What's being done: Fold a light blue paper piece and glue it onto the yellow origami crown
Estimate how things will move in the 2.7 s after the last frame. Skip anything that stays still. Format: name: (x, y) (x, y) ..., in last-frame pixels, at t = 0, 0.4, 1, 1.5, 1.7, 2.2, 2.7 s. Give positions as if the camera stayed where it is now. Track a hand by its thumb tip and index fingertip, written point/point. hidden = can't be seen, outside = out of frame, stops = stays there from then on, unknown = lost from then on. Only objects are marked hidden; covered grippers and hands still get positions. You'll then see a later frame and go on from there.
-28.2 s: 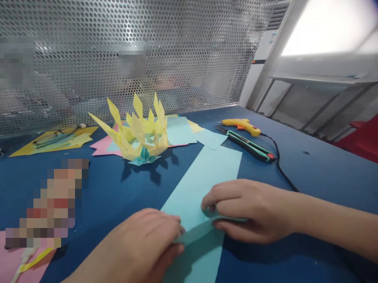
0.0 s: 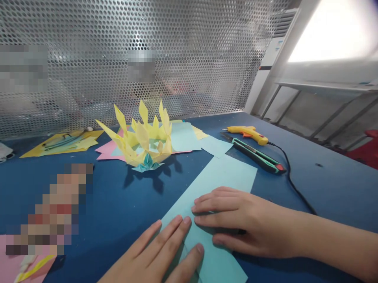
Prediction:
light blue folded paper piece: (207, 253) (207, 250) (208, 255) (207, 256) (203, 259) (212, 272) (210, 270)
right hand: (214, 239)/(195, 225) (217, 241)/(199, 228) (224, 259)/(200, 227) outside/(201, 232) outside/(223, 248) outside outside

